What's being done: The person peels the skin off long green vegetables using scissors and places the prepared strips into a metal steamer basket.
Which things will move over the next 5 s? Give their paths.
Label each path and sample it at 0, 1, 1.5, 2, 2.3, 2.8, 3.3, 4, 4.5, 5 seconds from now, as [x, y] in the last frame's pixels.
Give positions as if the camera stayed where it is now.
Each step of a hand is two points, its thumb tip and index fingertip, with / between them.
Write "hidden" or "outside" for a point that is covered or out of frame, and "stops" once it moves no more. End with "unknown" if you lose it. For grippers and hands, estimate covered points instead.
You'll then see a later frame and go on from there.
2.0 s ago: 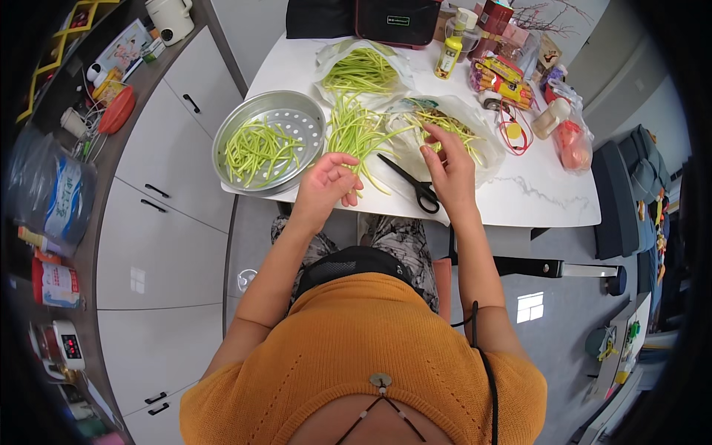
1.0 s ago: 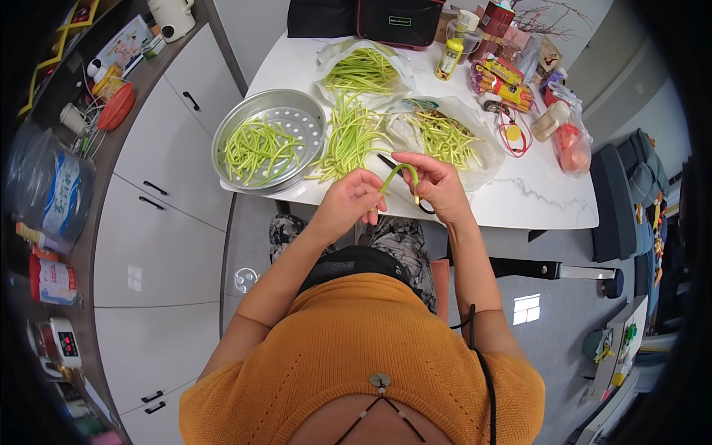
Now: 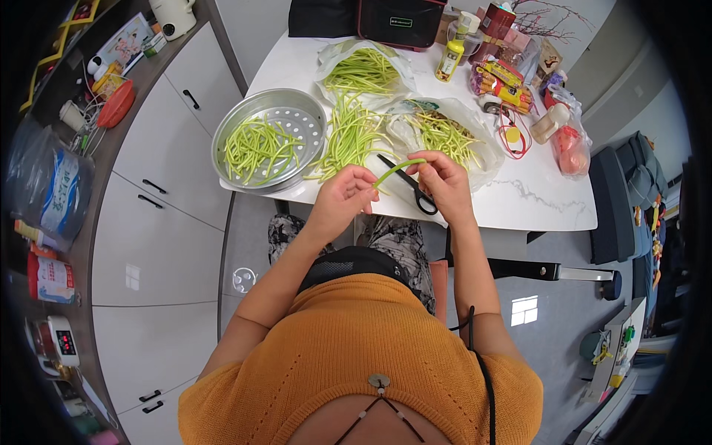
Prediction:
green vegetable stalk: [396, 168] [407, 176] [408, 183] [394, 170] [365, 176] [375, 163] [386, 176] [379, 166] [390, 160] [377, 160]
left hand: [374, 191]/[374, 181] [387, 204]/[386, 198] [397, 206]/[393, 199] [380, 184]/[382, 179] [360, 159]/[372, 158] [372, 163]/[383, 158] [380, 173]/[390, 174] [380, 174]/[390, 171] [384, 182]/[393, 178] [374, 180]/[383, 177]
right hand: [419, 165]/[410, 160] [428, 159]/[426, 152] [421, 162]/[416, 155] [417, 167]/[415, 157] [429, 184]/[428, 177] [396, 193]/[389, 196] [396, 198]/[394, 199] [395, 199]/[400, 196] [409, 188]/[417, 187] [457, 146]/[462, 150]

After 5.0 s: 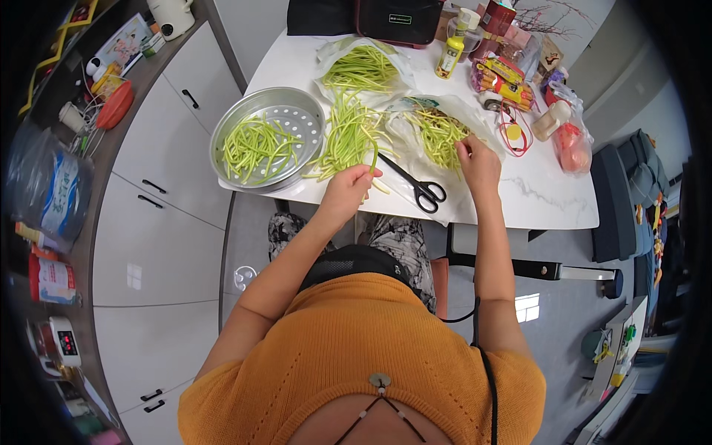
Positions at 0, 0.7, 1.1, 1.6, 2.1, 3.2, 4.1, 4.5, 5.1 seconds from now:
black scissors: [415, 184] [415, 183] [433, 195] [454, 152] [445, 148] [422, 174] [416, 172] [394, 162] [394, 162]
green vegetable stalk: [375, 157] [382, 141] [401, 116] [431, 107] [421, 125] hidden hidden hidden hidden
green vegetable stalk: hidden hidden hidden hidden hidden hidden hidden [387, 156] [398, 174]
left hand: [372, 177]/[382, 174] [378, 160]/[384, 159] [390, 136]/[392, 139] [421, 115]/[417, 112] [422, 133]/[416, 128] [304, 138]/[298, 129] [358, 141]/[357, 138] [365, 156]/[364, 150] [387, 183]/[384, 176]
right hand: [456, 142]/[462, 146] [428, 198]/[428, 181] [442, 218]/[432, 201] [454, 190]/[444, 170] [443, 176]/[439, 163] [438, 193]/[440, 177] [429, 170]/[429, 153] [402, 172]/[392, 147] [406, 172]/[398, 167]

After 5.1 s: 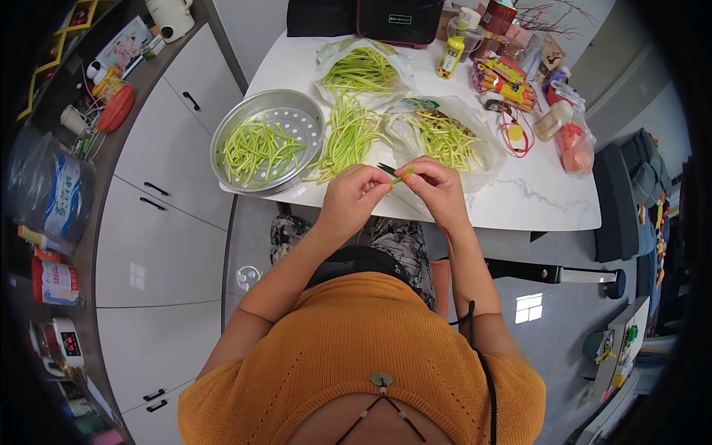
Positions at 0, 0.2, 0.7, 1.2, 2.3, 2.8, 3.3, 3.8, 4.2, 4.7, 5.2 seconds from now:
green vegetable stalk: [398, 179] [390, 174] [363, 173] [333, 147] [348, 156] [369, 165] [372, 168] [392, 183] [387, 171] stops
left hand: [386, 188]/[384, 181] [385, 184]/[384, 178] [350, 157]/[352, 152] [332, 149]/[333, 141] [349, 157]/[348, 153] [371, 170]/[369, 163] [357, 168]/[357, 165] [374, 194]/[375, 194] [368, 185]/[370, 186] [372, 187]/[374, 187] unknown
right hand: [405, 177]/[398, 172] [409, 173]/[406, 167] [387, 203]/[396, 204] [448, 146]/[454, 135] [462, 160]/[460, 161] [389, 187]/[394, 184] [405, 178]/[407, 176] [438, 152]/[436, 149] [452, 149]/[453, 140] [409, 166]/[409, 155] [406, 167]/[408, 163]

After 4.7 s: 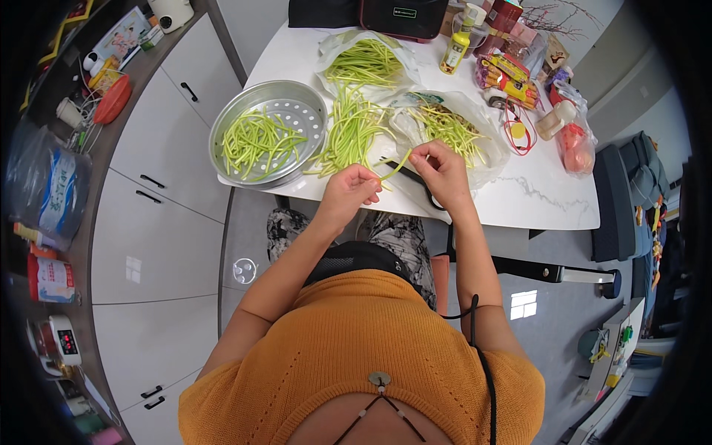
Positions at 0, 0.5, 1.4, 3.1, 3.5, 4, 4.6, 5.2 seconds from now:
pale green vegetable stalk: hidden hidden hidden [355, 122] [363, 136] [365, 144] [408, 177] [402, 168]
right hand: [413, 161]/[413, 150] [410, 161]/[412, 158] [394, 182]/[395, 177] [450, 152]/[452, 143] [438, 148]/[442, 131] [416, 158]/[416, 149] [439, 144]/[439, 140] [447, 144]/[431, 134]

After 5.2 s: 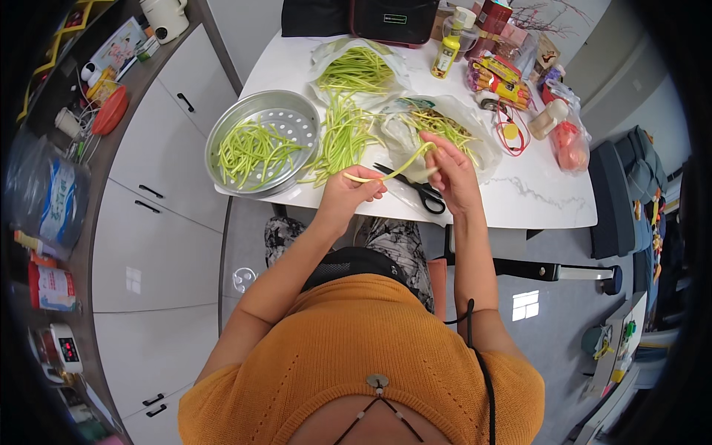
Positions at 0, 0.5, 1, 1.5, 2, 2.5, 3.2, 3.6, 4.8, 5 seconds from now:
pale green vegetable stalk: [394, 174] [394, 177] [392, 180] [392, 187] [394, 188] [384, 177] [392, 180] [392, 177] [403, 179] [404, 187]
left hand: [380, 184]/[381, 179] [374, 184]/[376, 179] [375, 186]/[378, 182] [380, 192]/[382, 189] [382, 193]/[385, 189] [373, 180]/[375, 177] [381, 190]/[383, 186] [383, 185]/[383, 181] [387, 194]/[390, 189] [389, 197]/[391, 192]
right hand: [438, 148]/[422, 138] [444, 161]/[412, 159] [439, 169]/[409, 168] [431, 171]/[415, 167] [428, 160]/[421, 157] [429, 163]/[425, 143] [408, 172]/[407, 169] [413, 166]/[410, 163] [425, 173]/[408, 162] [421, 169]/[408, 165]

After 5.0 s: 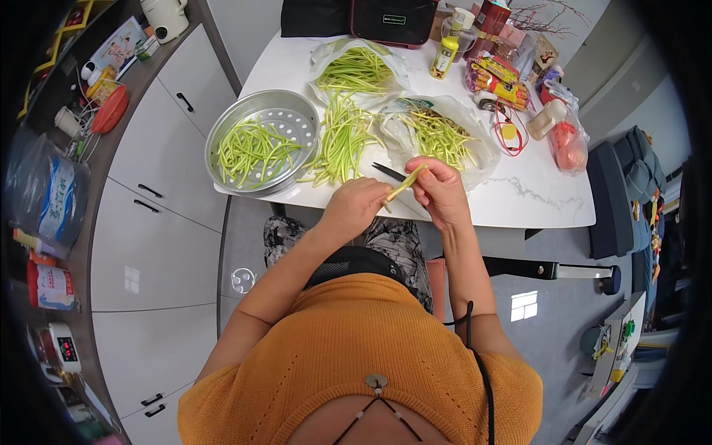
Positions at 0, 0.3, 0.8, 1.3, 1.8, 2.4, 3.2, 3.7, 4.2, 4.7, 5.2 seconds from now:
pale green vegetable stalk: [403, 186] [400, 167] [336, 155] [338, 148] [359, 158] [380, 174] [360, 156] [285, 131] hidden hidden hidden
left hand: [388, 196]/[390, 191] [380, 186]/[383, 183] [339, 154]/[349, 152] [339, 152]/[348, 147] [366, 167]/[369, 160] [367, 181]/[369, 170] [361, 168]/[364, 164] [286, 138]/[281, 127] [330, 162]/[331, 154] [336, 169]/[337, 162] [351, 173]/[351, 167]
right hand: [420, 168]/[407, 164] [415, 167]/[410, 162] [407, 208]/[404, 199] [452, 143]/[457, 127] [381, 185]/[388, 178] [401, 177]/[402, 172] [396, 182]/[400, 178] [450, 146]/[456, 140] [373, 174]/[379, 174] [375, 178]/[381, 181] [423, 186]/[422, 190]

